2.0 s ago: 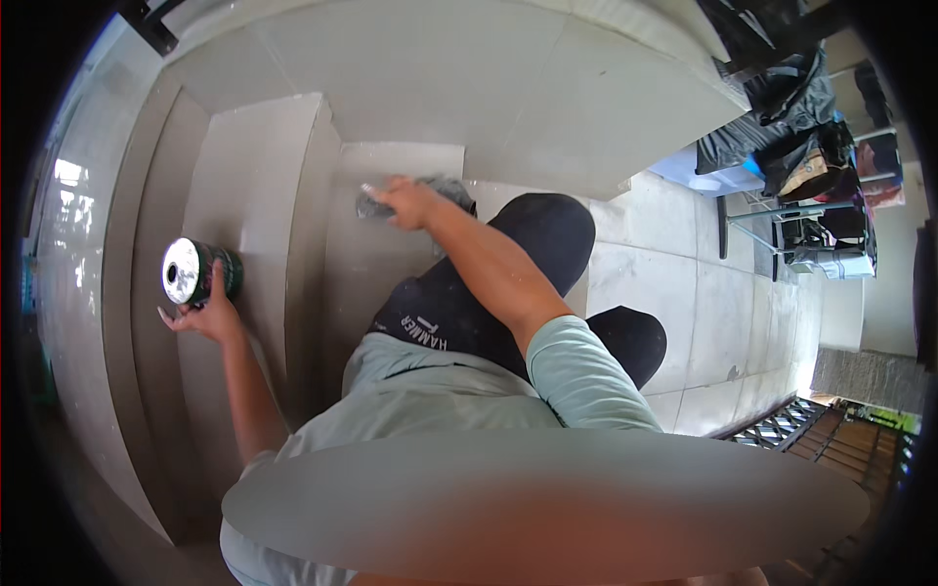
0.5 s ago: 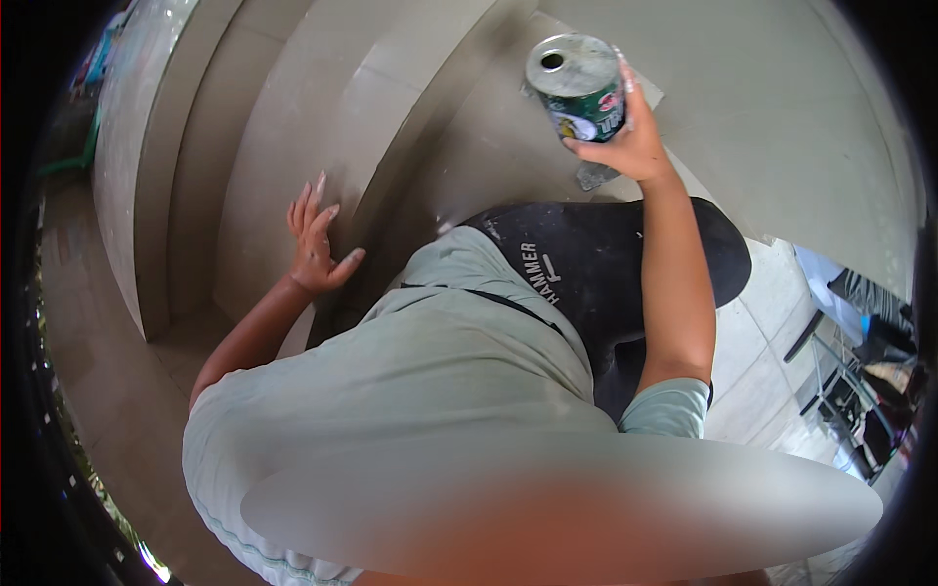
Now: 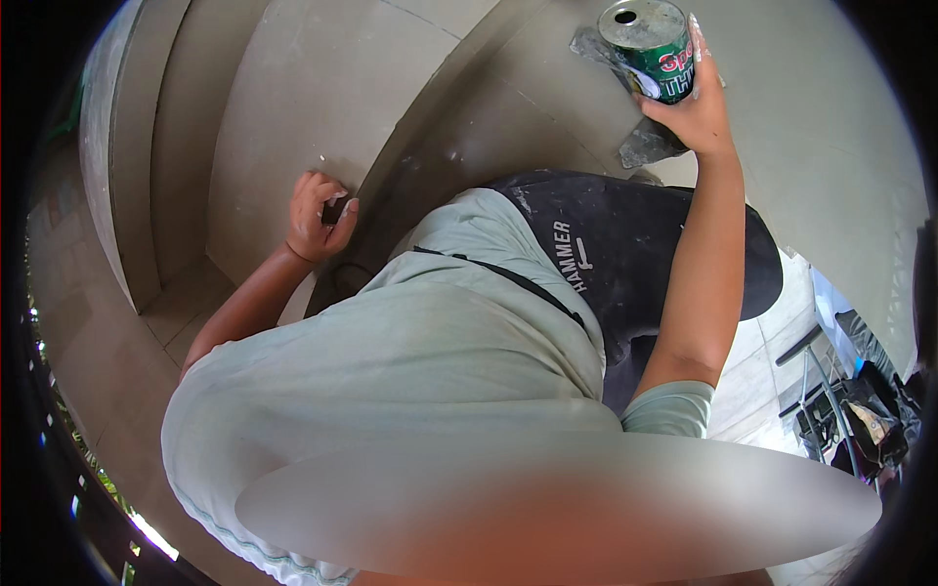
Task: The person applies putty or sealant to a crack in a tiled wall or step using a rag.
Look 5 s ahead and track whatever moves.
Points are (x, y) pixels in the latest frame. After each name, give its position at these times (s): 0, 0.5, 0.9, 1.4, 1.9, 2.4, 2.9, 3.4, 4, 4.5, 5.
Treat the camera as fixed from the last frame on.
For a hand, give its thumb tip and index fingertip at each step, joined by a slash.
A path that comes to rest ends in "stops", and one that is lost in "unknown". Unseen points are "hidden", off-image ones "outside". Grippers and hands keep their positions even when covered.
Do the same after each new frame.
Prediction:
green metal thinner can: (649, 48) (618, 49) (604, 57) (597, 61) (598, 67) (592, 69) (595, 68) (597, 63) (661, 50) (647, 75) (389, 16)
left hand: (354, 199)/(342, 186) (363, 202)/(352, 184) (362, 202)/(349, 173) (361, 200)/(346, 170) (361, 201)/(346, 169) (362, 198)/(353, 169) (362, 199)/(356, 171) (362, 200)/(356, 172) (366, 197)/(362, 173) (656, 136)/outside outside
right hand: (643, 91)/(687, 20) (634, 94)/(655, 20) (632, 101)/(634, 28) (631, 103)/(621, 29) (633, 108)/(617, 35) (629, 107)/(611, 37) (630, 111)/(617, 46) (626, 105)/(620, 33) (633, 79)/(714, 11) (598, 132)/(708, 44) (688, 53)/(762, 70)

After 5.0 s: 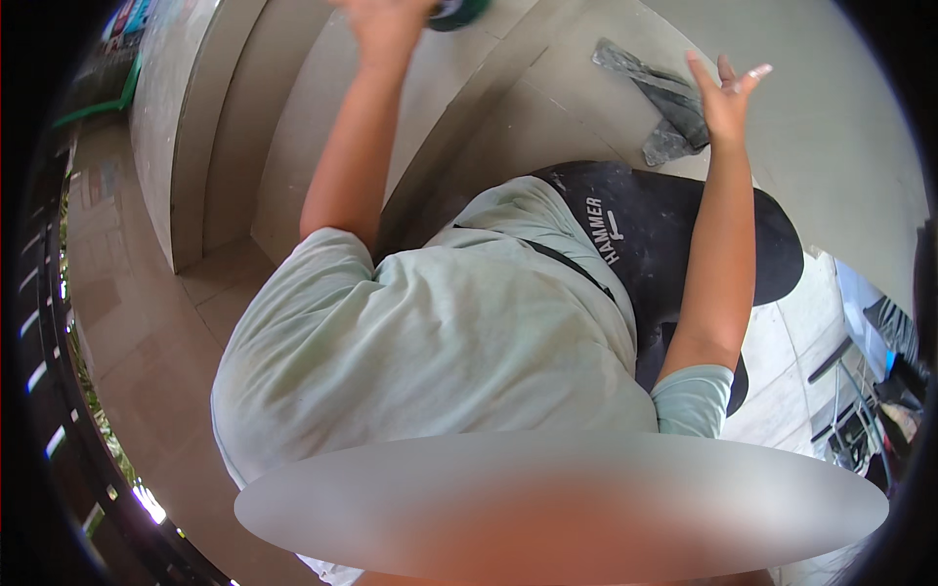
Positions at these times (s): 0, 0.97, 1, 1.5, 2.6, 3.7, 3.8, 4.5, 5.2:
green metal thinner can: (457, 10) (383, 3) stops
grey rag: (667, 103) (664, 110) (664, 110) (683, 106) (653, 114) (625, 71) (616, 67) (622, 74) (600, 117)
left hand: outside (482, 38)/(416, 20) (529, 59)/(496, 32) (673, 76)/(683, 21) (642, 95)/(637, 82) (629, 76)/(619, 48) (621, 80)/(612, 49) (621, 75)/(622, 39) (596, 154)/(605, 117)
right hand: (695, 54)/(763, 68) (679, 115)/(687, 104) (680, 116)/(689, 105) (691, 71)/(722, 50) (678, 97)/(678, 66) (659, 114)/(669, 102) stops

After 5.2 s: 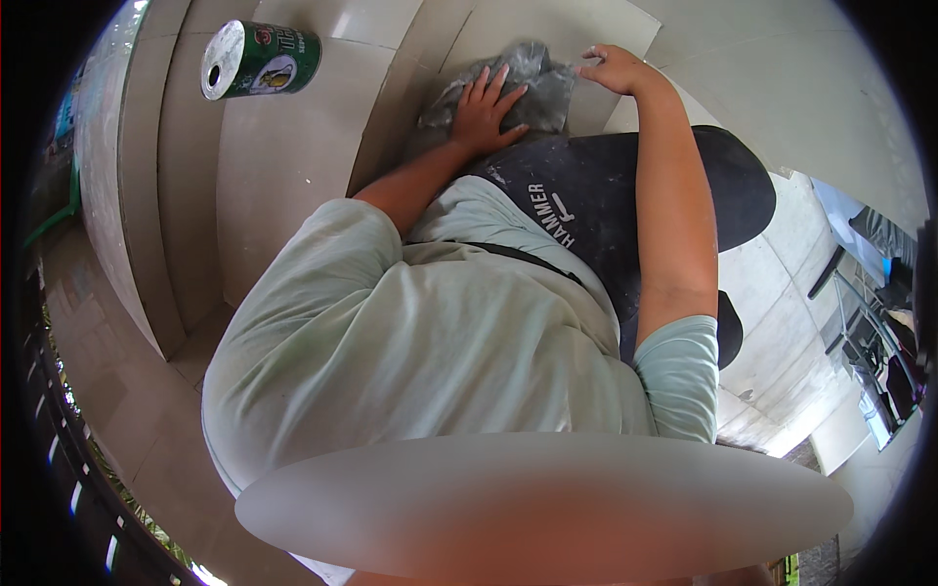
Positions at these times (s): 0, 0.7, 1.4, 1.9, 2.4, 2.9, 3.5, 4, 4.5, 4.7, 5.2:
grey rag: (520, 91) (531, 88) (570, 11) outside outside (572, 7) (552, 105) (585, 81) (609, 68) (620, 71) (585, 105)
left hand: (530, 127)/(528, 87) (539, 128)/(546, 85) (559, 11)/outside outside outside (567, 14)/outside (555, 136)/(552, 101) (593, 91)/(608, 61) (600, 54)/(626, 36) (610, 51)/(629, 29) (572, 141)/(602, 90)
right hand: (579, 71)/(588, 57) (571, 70)/(581, 53) (579, 76)/(588, 52) (547, 77)/(559, 64) (553, 77)/(564, 64) (568, 76)/(575, 49) (577, 85)/(585, 59) (589, 103)/(597, 73) (609, 121)/(624, 105) (608, 116)/(620, 101) (616, 102)/(624, 85)

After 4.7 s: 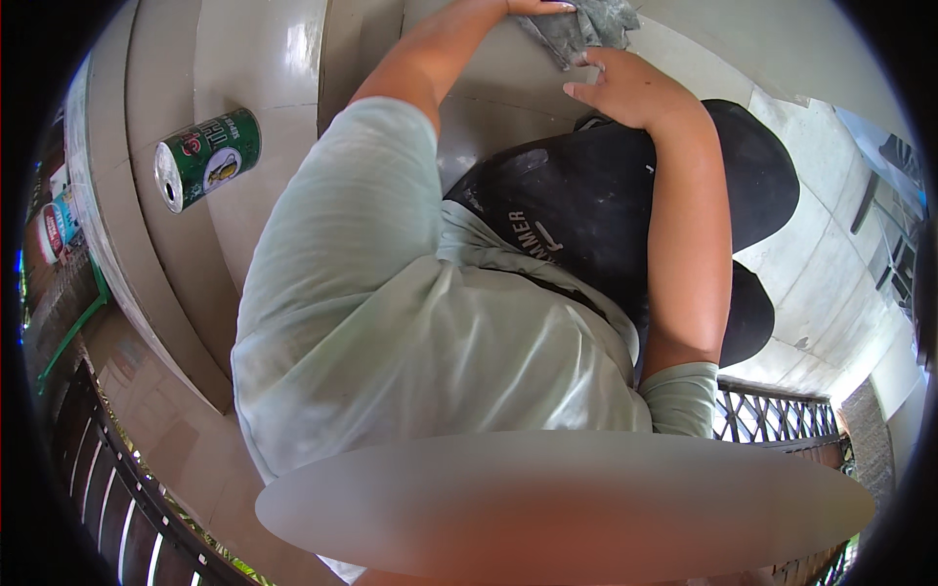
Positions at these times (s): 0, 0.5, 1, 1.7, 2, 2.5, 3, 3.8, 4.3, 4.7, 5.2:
grey rag: (586, 26) (551, 73) (551, 76) (547, 59) (548, 59) (550, 57) (553, 58) (556, 57) (536, 83) stops
left hand: (568, 8)/outside (555, 118)/(569, 54) (548, 103)/(564, 41) (548, 120)/(562, 53) (547, 120)/(561, 52) (546, 119)/(561, 50) (547, 120)/(561, 51) (549, 120)/(560, 54) (531, 61)/(528, 36) (546, 110)/(548, 87) (544, 58)/(556, 70)
right hand: (575, 88)/(588, 64) (578, 69)/(586, 45) (593, 80)/(604, 56) (589, 77)/(599, 56) (584, 79)/(595, 57) (584, 79)/(593, 58) (581, 77)/(591, 53) (583, 77)/(591, 53) (580, 79)/(593, 53) (594, 89)/(602, 60) (558, 69)/(560, 50)

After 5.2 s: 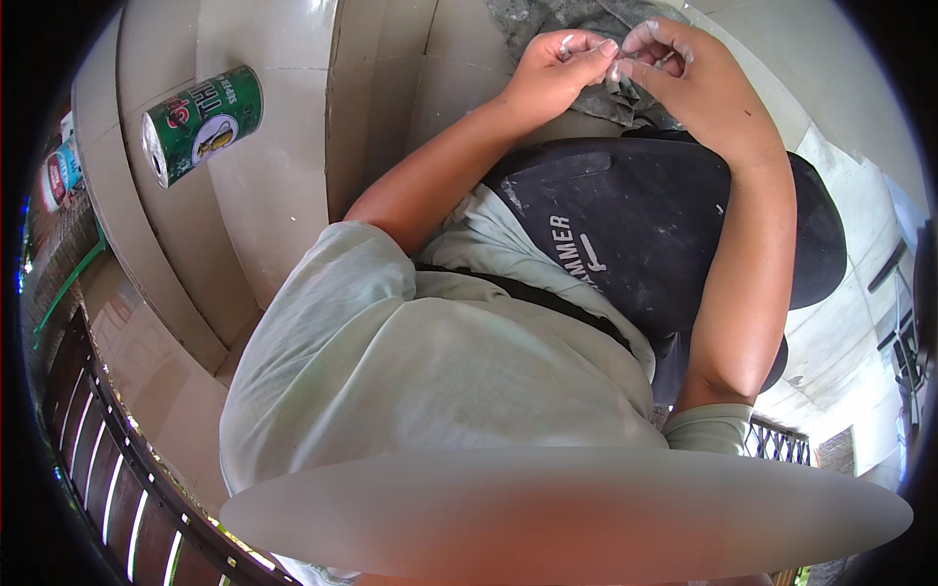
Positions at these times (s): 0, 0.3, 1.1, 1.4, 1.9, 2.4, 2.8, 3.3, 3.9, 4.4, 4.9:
left hand: (611, 50)/(622, 65) (608, 41)/(615, 49) (603, 29)/(608, 40) (616, 28)/(623, 34) (617, 24)/(626, 28) (619, 32)/(622, 30) (608, 23)/(613, 31) (615, 22)/(615, 21) (615, 9)/(615, 5) (627, 16)/(621, 10) (631, 13)/(629, 1)
right hand: (630, 70)/(634, 46) (624, 47)/(625, 49) (625, 42)/(628, 41) (634, 49)/(627, 27) (634, 42)/(633, 27) (630, 36)/(634, 36) (630, 27)/(633, 35) (636, 31)/(639, 40) (641, 19)/(646, 33) (645, 14)/(639, 17) (652, 7)/(639, 10)

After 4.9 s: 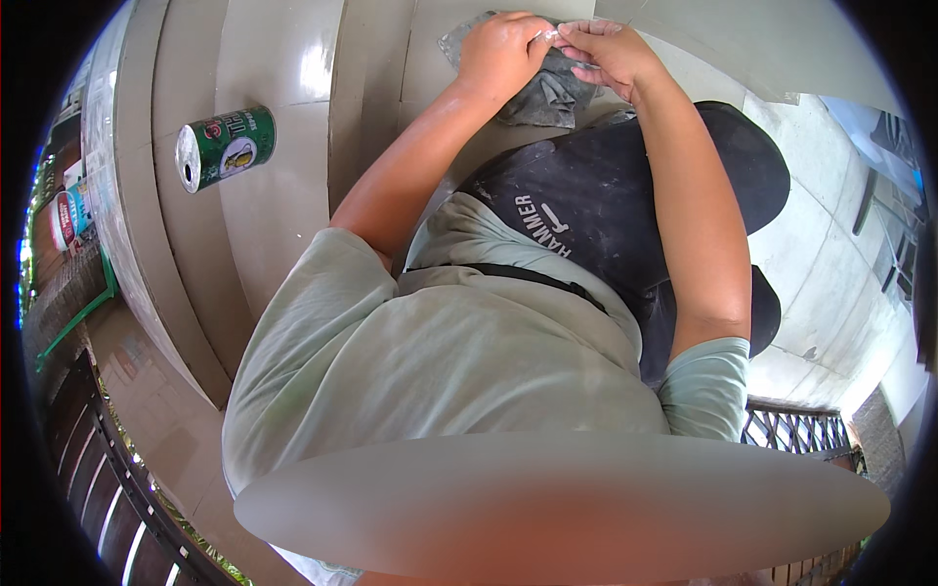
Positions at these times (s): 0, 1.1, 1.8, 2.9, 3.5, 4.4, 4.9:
left hand: (548, 36)/(546, 28) (520, 10)/(520, 5) outside (666, 63)/(661, 74) (632, 51)/(635, 50) (642, 61)/(653, 56) (615, 59)/(629, 55)
right hand: (565, 28)/(558, 34) (532, 7)/(532, 11) outside (667, 127)/(668, 82) (684, 104)/(668, 75) (664, 83)/(652, 82) (659, 91)/(645, 90)

